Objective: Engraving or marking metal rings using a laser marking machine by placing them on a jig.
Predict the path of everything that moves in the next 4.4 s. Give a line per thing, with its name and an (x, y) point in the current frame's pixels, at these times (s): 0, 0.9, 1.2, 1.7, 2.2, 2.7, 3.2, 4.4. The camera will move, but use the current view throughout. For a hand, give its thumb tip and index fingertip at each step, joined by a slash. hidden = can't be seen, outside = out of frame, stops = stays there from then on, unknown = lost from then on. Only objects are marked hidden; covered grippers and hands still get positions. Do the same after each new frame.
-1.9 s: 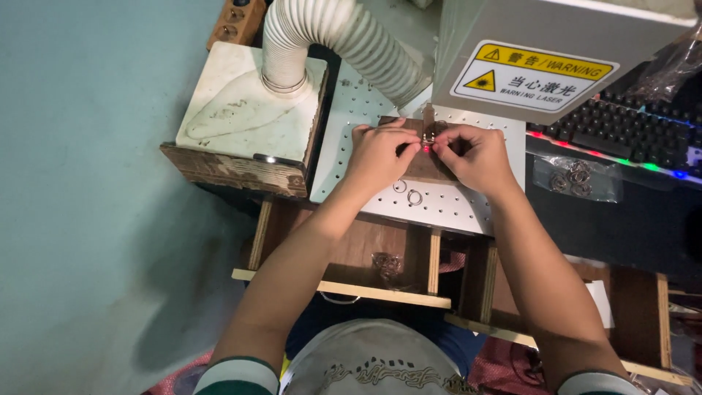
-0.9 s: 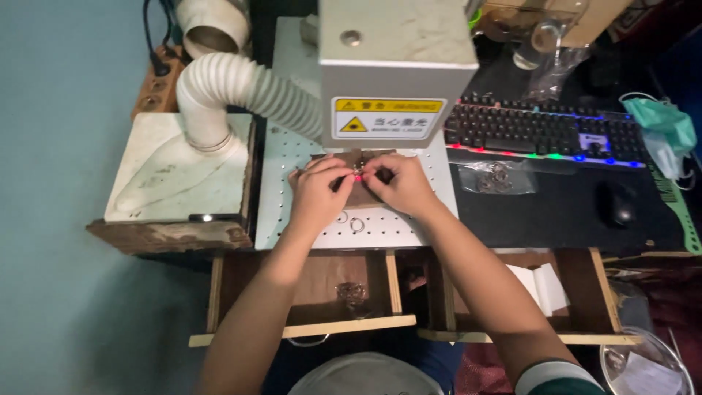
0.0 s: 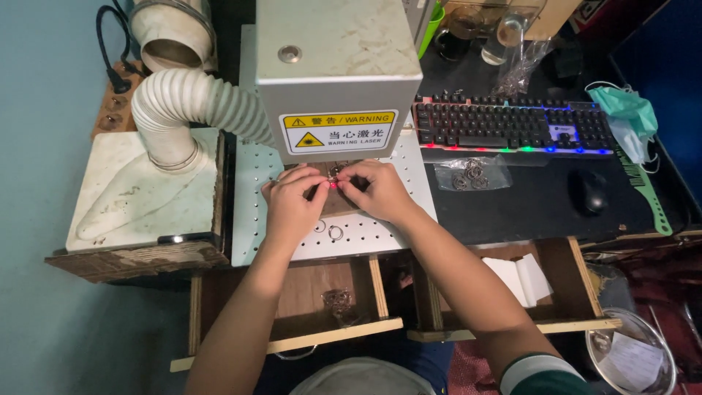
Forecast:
left hand: (325, 185)/(326, 182) (325, 183)/(324, 175) (314, 217)/(287, 183) stops
right hand: (340, 183)/(337, 177) (358, 179)/(353, 170) (368, 209)/(371, 157) (364, 215)/(366, 164) (362, 215)/(367, 164) (362, 215)/(368, 164) (361, 217)/(367, 165) (367, 179)/(372, 146)

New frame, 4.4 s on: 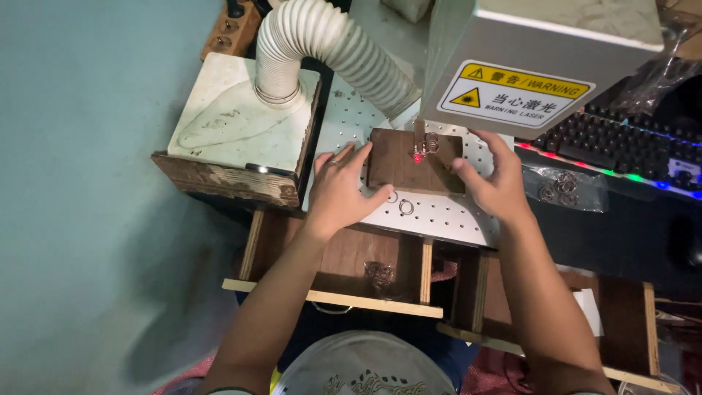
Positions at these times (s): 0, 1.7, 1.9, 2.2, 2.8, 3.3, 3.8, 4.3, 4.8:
right hand: (455, 162)/(469, 130) (451, 142)/(449, 141) stops

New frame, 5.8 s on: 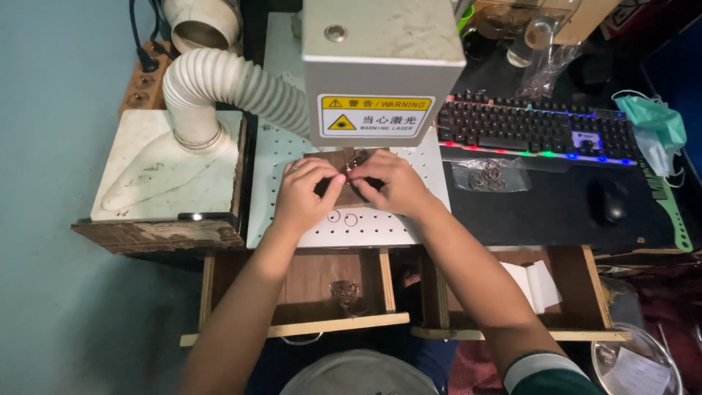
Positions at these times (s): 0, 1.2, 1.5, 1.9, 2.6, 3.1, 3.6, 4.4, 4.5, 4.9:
left hand: (342, 178)/(339, 180) (345, 182)/(346, 178) (344, 182)/(346, 178) (347, 177)/(348, 175) (348, 174)/(348, 171) (327, 188)/(322, 176) (324, 213)/(303, 172) stops
right hand: (353, 181)/(349, 179) (362, 173)/(360, 168) (362, 172)/(359, 169) (362, 172)/(358, 169) (360, 172)/(357, 168) (383, 171)/(392, 146) (382, 210)/(386, 156) stops

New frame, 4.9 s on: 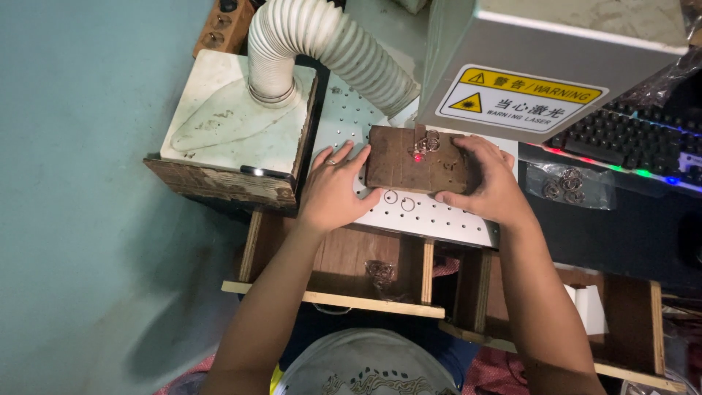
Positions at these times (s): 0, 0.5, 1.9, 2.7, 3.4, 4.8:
metal ring: (391, 196) (391, 196) (388, 196) (408, 184) (419, 155) (418, 154)
left hand: (382, 192)/(367, 147) (382, 192)/(367, 148) (384, 200)/(380, 206) (401, 179)/(403, 178) (407, 156)/(408, 152) (408, 156)/(408, 152)

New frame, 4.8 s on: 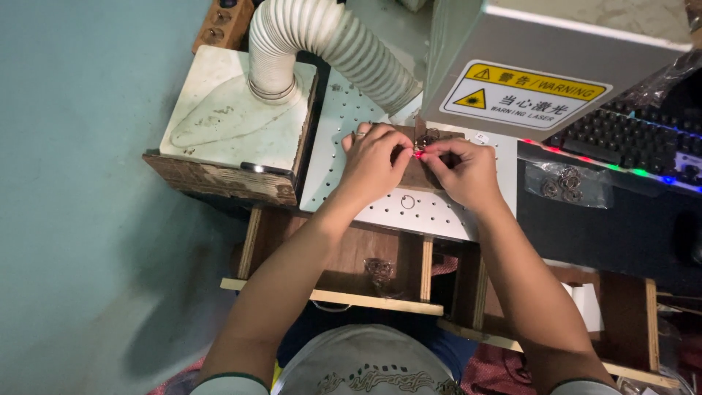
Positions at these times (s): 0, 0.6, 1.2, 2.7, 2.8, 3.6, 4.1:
left hand: (408, 153)/(408, 150) (411, 155)/(408, 152) (393, 174)/(380, 142) (390, 189)/(369, 140) (390, 189)/(369, 140) (390, 191)/(369, 141) (386, 184)/(372, 139)
right hand: (428, 155)/(425, 149) (430, 155)/(427, 150) (444, 185)/(469, 142) (443, 197)/(457, 148) (443, 197)/(457, 148) (442, 199)/(458, 148) (460, 159)/(467, 129)

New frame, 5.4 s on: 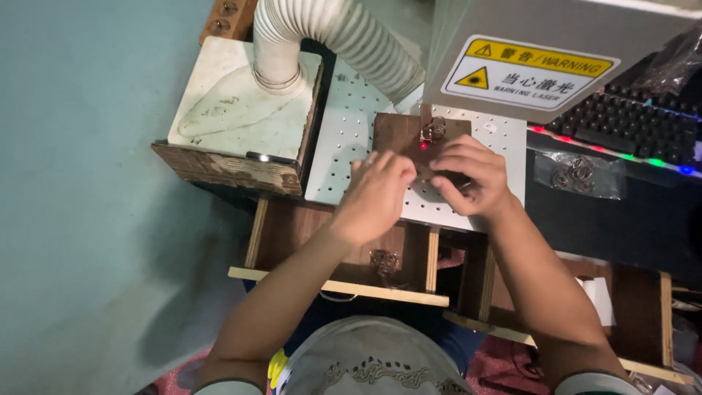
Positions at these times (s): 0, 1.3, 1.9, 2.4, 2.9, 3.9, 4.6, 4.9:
metal ring: (418, 176) (426, 142) stops
left hand: (412, 179)/(412, 182) (417, 145)/(418, 140) (417, 145)/(418, 144) (403, 185)/(378, 124) (405, 179)/(377, 127) (406, 182)/(374, 126) (404, 184)/(397, 139) (402, 182)/(395, 140)
right hand: (431, 177)/(430, 170) (437, 143)/(435, 139) (435, 142)/(434, 138) (443, 191)/(461, 133) (444, 188)/(458, 136) (443, 191)/(461, 133) (433, 146)/(434, 141) (437, 134)/(439, 132)

